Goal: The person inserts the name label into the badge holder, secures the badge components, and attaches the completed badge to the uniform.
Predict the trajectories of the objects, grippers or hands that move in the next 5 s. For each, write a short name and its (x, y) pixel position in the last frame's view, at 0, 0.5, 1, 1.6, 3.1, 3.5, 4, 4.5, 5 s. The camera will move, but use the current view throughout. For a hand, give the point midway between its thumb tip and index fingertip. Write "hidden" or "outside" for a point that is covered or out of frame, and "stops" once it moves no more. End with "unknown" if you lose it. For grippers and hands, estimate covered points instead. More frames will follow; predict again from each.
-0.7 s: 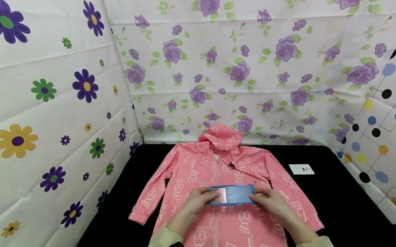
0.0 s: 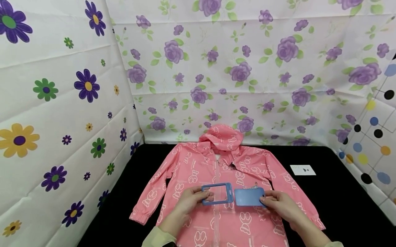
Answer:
blue badge holder back plate: (250, 197) (251, 203) (250, 206) stops
right hand: (257, 194) (258, 198) (257, 201) (257, 200) (257, 201) (259, 201) (262, 199) (271, 188) (296, 177)

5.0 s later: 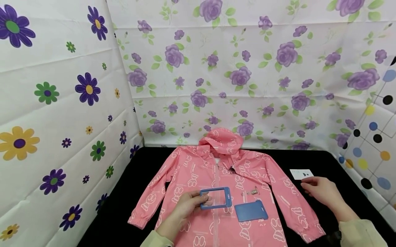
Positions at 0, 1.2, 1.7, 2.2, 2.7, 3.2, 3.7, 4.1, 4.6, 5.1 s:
white name label card: (302, 174) (302, 174) (300, 174) (301, 175) (303, 175) (306, 179) (309, 176) (300, 171) (283, 178) (266, 186)
right hand: (296, 181) (301, 174) (300, 176) unknown

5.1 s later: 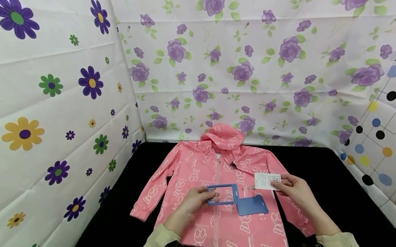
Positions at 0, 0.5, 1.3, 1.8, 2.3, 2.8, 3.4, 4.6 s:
white name label card: (267, 181) (260, 184) (249, 191) (248, 192) stops
right hand: (269, 177) (264, 180) (254, 184) (252, 185) (252, 186) stops

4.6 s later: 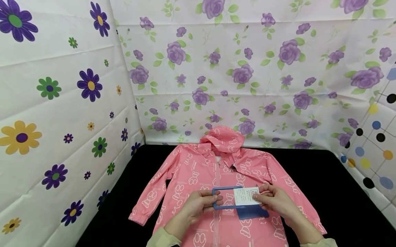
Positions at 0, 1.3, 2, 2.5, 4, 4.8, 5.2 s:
white name label card: (247, 196) (242, 198) (241, 198) (239, 199) (236, 200) (234, 199) (230, 200)
right hand: (252, 192) (247, 192) (246, 193) (244, 194) (241, 196) (244, 191) (251, 188)

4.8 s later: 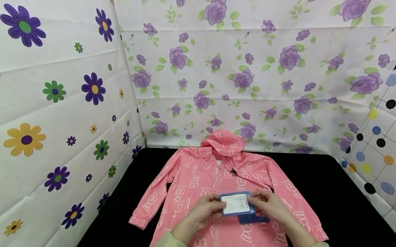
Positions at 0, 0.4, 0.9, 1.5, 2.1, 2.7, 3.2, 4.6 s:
blue badge holder frame: (236, 203) (232, 204) (227, 204) stops
blue badge holder back plate: (253, 216) (253, 216) (253, 216) (253, 214) (252, 214) (253, 213) (254, 213) (258, 199)
white name label card: (235, 203) (231, 204) (225, 204) stops
left hand: (223, 199) (219, 200) (214, 200) stops
right hand: (245, 195) (251, 192) (256, 201) (255, 205) (255, 206) (256, 207) (257, 207) (263, 192)

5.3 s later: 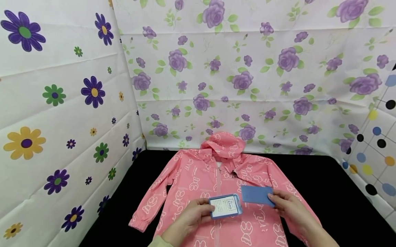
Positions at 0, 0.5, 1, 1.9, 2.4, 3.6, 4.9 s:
blue badge holder back plate: (257, 196) (254, 196) (252, 200) (252, 202) (251, 202) (251, 203) (249, 204)
right hand: (264, 190) (260, 192) (259, 194) stops

